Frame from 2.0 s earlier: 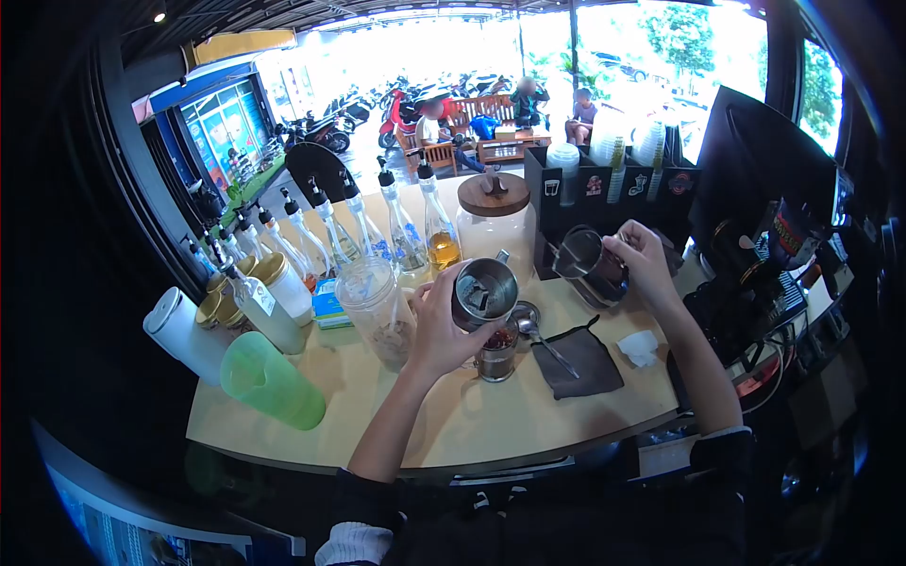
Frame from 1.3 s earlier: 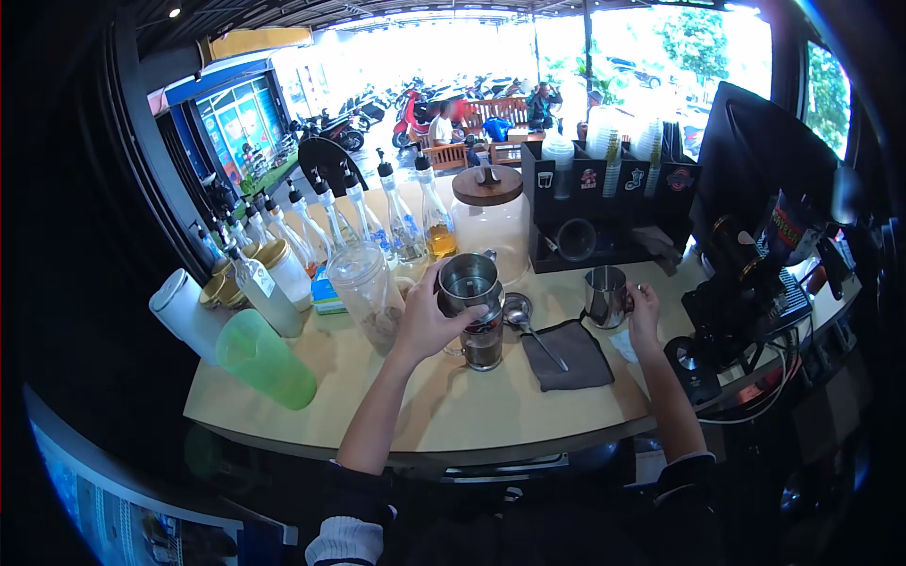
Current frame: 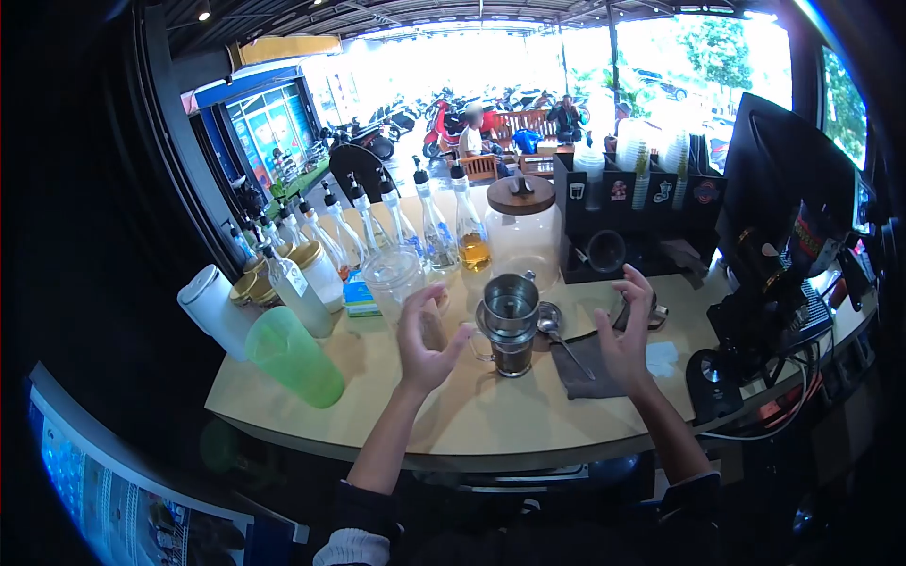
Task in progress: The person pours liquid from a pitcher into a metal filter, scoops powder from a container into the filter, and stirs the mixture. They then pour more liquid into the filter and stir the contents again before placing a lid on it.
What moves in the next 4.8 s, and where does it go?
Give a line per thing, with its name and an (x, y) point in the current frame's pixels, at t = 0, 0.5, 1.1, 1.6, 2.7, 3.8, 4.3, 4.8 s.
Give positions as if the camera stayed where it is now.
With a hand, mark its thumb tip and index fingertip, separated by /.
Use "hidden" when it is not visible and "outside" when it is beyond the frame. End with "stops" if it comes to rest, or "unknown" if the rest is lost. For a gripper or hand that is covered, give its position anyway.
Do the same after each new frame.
clear plastic powder container: (401, 293) (402, 302) (430, 316) (433, 318) (430, 316) (423, 312) stops
white plastic scoop: hidden hidden hidden hidden hidden (510, 264) (538, 282) (533, 284)
left hand: (476, 332)/(436, 280) (434, 342)/(401, 302) (437, 358)/(406, 303) (438, 358)/(408, 304) (436, 357)/(405, 305) (443, 359)/(418, 316) stops
right hand: (602, 310)/(616, 281) (396, 277)/(392, 272) (430, 334)/(425, 320) (430, 332)/(427, 325) (429, 309)/(423, 313) (525, 263)/(524, 258) (555, 294)/(553, 288) (550, 301)/(547, 292)

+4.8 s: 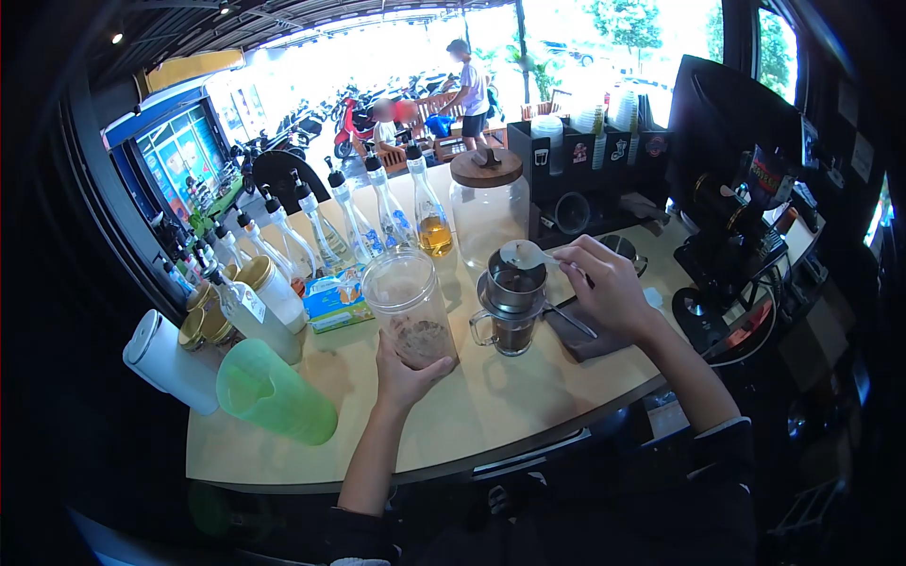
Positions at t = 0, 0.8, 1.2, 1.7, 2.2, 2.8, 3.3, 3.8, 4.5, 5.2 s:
steel pitcher: (620, 256) (620, 256) (620, 256) (620, 256) (620, 256) (620, 256) (619, 265) (604, 237) (560, 220) (560, 219)
white plastic scoop: (527, 255) (514, 242) (467, 289) (415, 340) stops
left hand: (450, 357)/(407, 316) (447, 357)/(402, 313) (445, 364)/(401, 317) (434, 360)/(377, 302) (487, 318)/(461, 289) (527, 316)/(483, 253) (522, 311)/(491, 270) stops
right hand: (566, 265)/(562, 257) (560, 264)/(550, 248) (435, 278)/(422, 274) (469, 282)/(442, 270) (624, 244)/(627, 227) (639, 258)/(633, 265) (638, 260)/(635, 271) (627, 209)/(631, 223) (551, 194)/(570, 191) (548, 198)/(570, 191)

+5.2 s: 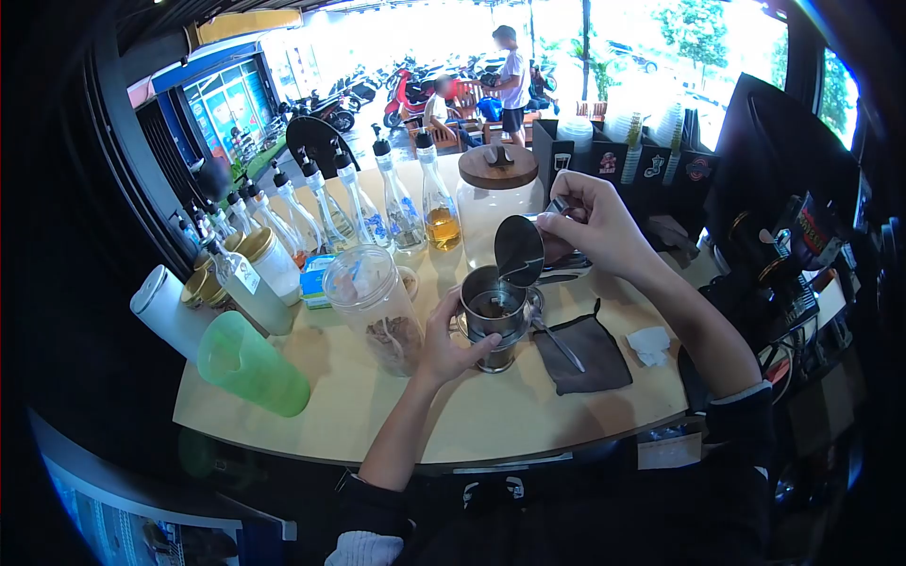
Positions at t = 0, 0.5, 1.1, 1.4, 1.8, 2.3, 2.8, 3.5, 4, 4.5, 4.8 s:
steel pitcher: (539, 248) (534, 245) (541, 235) (535, 232) (521, 231) (519, 242) (551, 248) (519, 236) (510, 246) (549, 248) (573, 258)
right hand: (537, 218)/(565, 213) (532, 215)/(560, 210) (542, 205)/(563, 201) (534, 202)/(559, 198) (521, 202)/(545, 196) (519, 210)/(542, 204) (551, 216)/(580, 212) (522, 205)/(547, 200) (512, 215)/(541, 208) (548, 217)/(574, 214) (585, 223)/(599, 229)

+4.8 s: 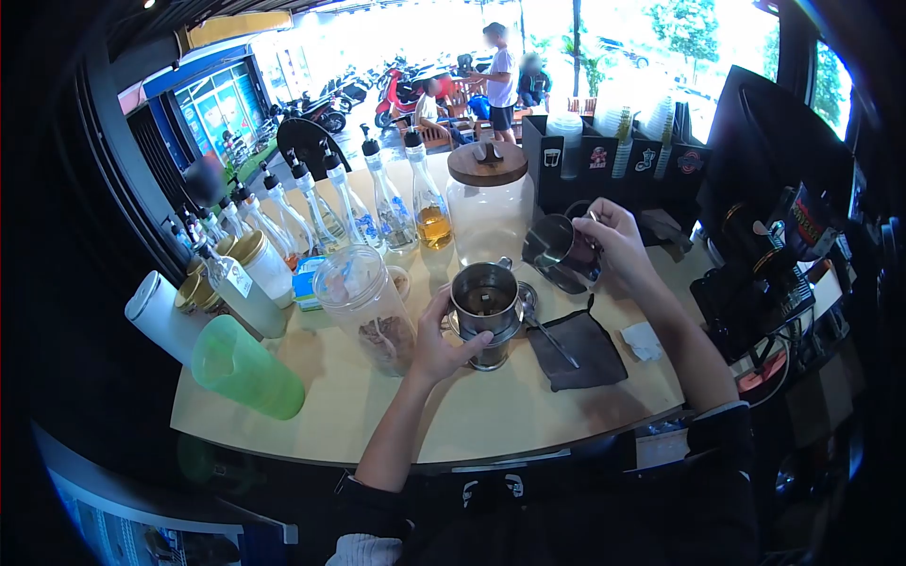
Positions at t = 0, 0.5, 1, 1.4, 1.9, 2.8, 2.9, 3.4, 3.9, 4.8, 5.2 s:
steel pitcher: (562, 253) (561, 273) stops
metal spoon: (548, 337) (548, 337) (547, 335) (550, 323) (542, 262) (515, 289) (503, 289) (505, 291) (500, 305) (498, 307) (507, 310)
left hand: (491, 332)/(470, 280) (489, 332)/(469, 281) (491, 333)/(469, 281) (491, 331)/(470, 281) (490, 330)/(469, 282) (490, 332)/(470, 283) (490, 332)/(470, 283) (490, 332)/(471, 283) (491, 333)/(472, 282) (510, 327)/(476, 272) (515, 318)/(472, 268)
right hand: (575, 218)/(589, 224) (585, 253)/(591, 259) (560, 351)/(565, 340) (574, 342)/(576, 334) (607, 268)/(605, 261) (519, 297)/(515, 284) (518, 303)/(517, 290) (515, 308)/(514, 292) (511, 309)/(509, 294) (520, 325)/(509, 304) (525, 320)/(515, 300)

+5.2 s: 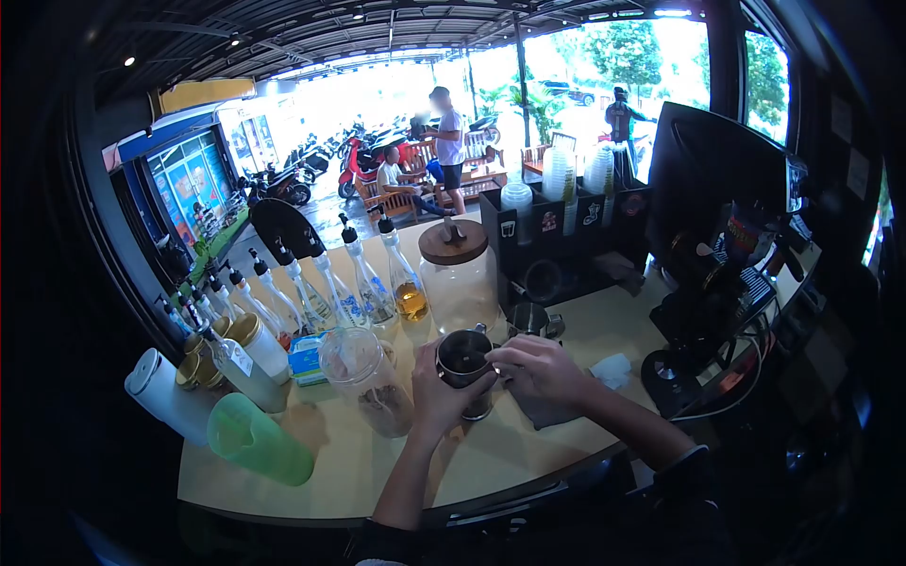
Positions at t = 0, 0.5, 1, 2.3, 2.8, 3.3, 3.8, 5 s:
metal spoon: (484, 368) (483, 365) (483, 364) (482, 365) (477, 365) (482, 362) (480, 367) (494, 347)
left hand: (492, 373)/(451, 337) (490, 375)/(450, 333) (484, 382)/(454, 323) (475, 385)/(459, 323) (468, 384)/(454, 324) unknown
right hand: (500, 373)/(489, 359) (504, 375)/(495, 361) (512, 380)/(496, 363) (505, 375)/(496, 361) (503, 382)/(495, 365) (507, 379)/(501, 363) (505, 381)/(501, 367) (512, 346)/(500, 349)

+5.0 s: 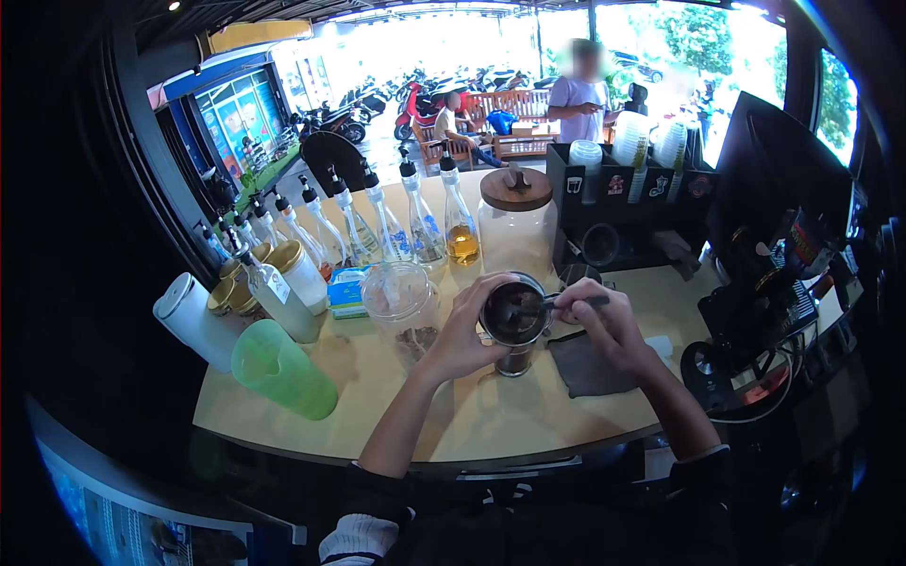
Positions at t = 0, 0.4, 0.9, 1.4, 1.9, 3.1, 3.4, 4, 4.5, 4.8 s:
metal spoon: (552, 301) (548, 307) (553, 295) (552, 285) (554, 283) (542, 285) (545, 285) (541, 293) (554, 280) (547, 287)
right hand: (572, 305)/(558, 305) (570, 293)/(554, 298) (572, 280)/(556, 286) (570, 267)/(556, 276) (563, 266)/(552, 275) (555, 262)/(546, 275) (554, 265)/(545, 276) (552, 275)/(543, 285) (562, 266)/(555, 274) (557, 264)/(548, 276)

